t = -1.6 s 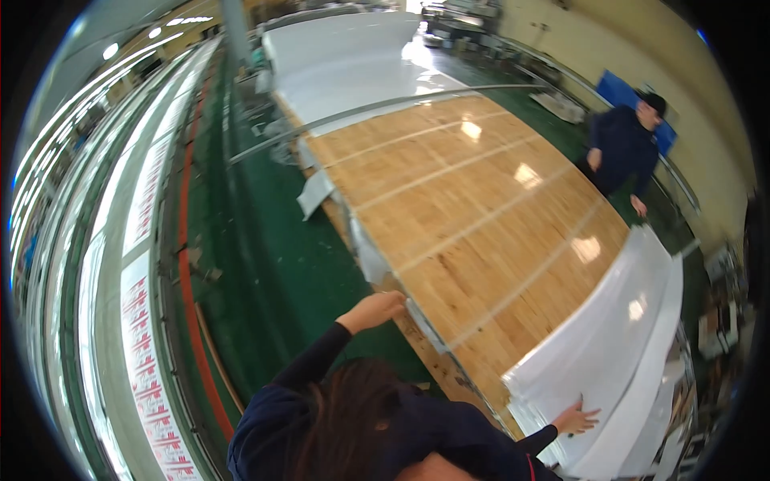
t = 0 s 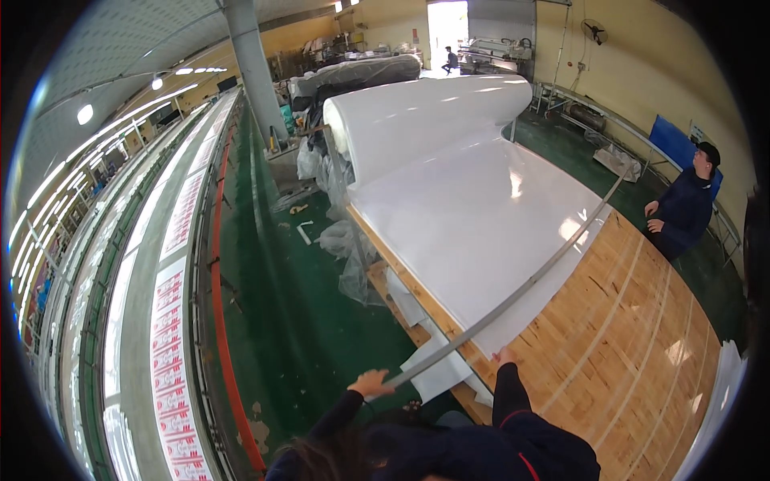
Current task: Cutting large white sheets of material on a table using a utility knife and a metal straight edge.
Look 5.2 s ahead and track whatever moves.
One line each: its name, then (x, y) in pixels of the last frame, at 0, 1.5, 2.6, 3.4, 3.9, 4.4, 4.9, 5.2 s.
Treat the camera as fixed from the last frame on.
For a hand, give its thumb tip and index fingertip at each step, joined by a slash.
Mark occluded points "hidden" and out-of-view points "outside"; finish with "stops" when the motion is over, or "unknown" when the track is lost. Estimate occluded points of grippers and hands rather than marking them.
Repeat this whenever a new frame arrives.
long metal straight edge: (529, 284) (546, 299) (618, 433) (668, 463) hidden hidden hidden hidden
large glossy white sheet from a roll: (469, 216) (522, 246) (633, 458) hidden hidden hidden hidden hidden
left hand: (395, 391)/(385, 370) (420, 407)/(409, 395) outside outside outside unknown
right hand: (502, 345)/(500, 346) (522, 357)/(520, 363) (603, 451)/(596, 447) outside/(630, 480) outside unknown

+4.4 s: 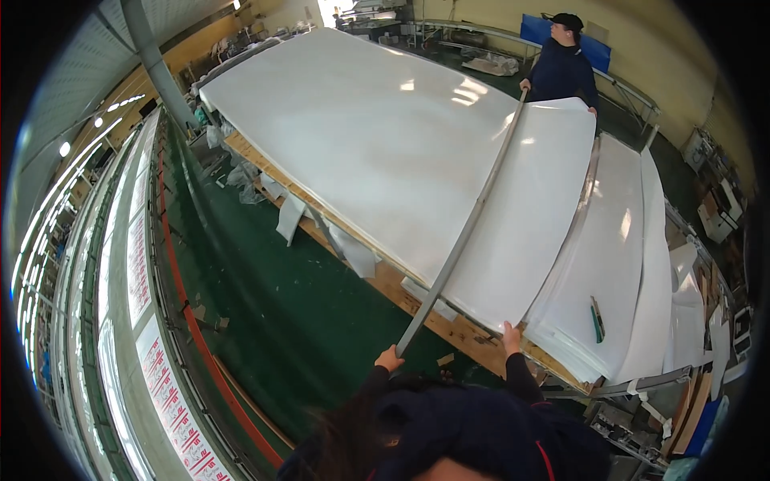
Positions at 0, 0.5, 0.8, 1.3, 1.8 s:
long metal straight edge: (479, 207) (483, 205) (473, 206) (482, 205) (496, 191)
large glossy white sheet from a roll: (403, 162) (446, 171) (451, 175) (447, 172) (418, 173)
left hand: (407, 359)/(399, 343) (408, 363)/(399, 349) (397, 354)/(388, 343) (411, 344)/(403, 330) (562, 298)/(582, 276)
right hand: (508, 319)/(507, 330) (502, 320)/(502, 334) (492, 300)/(493, 314) (491, 303)/(487, 316) (488, 317)/(483, 325)

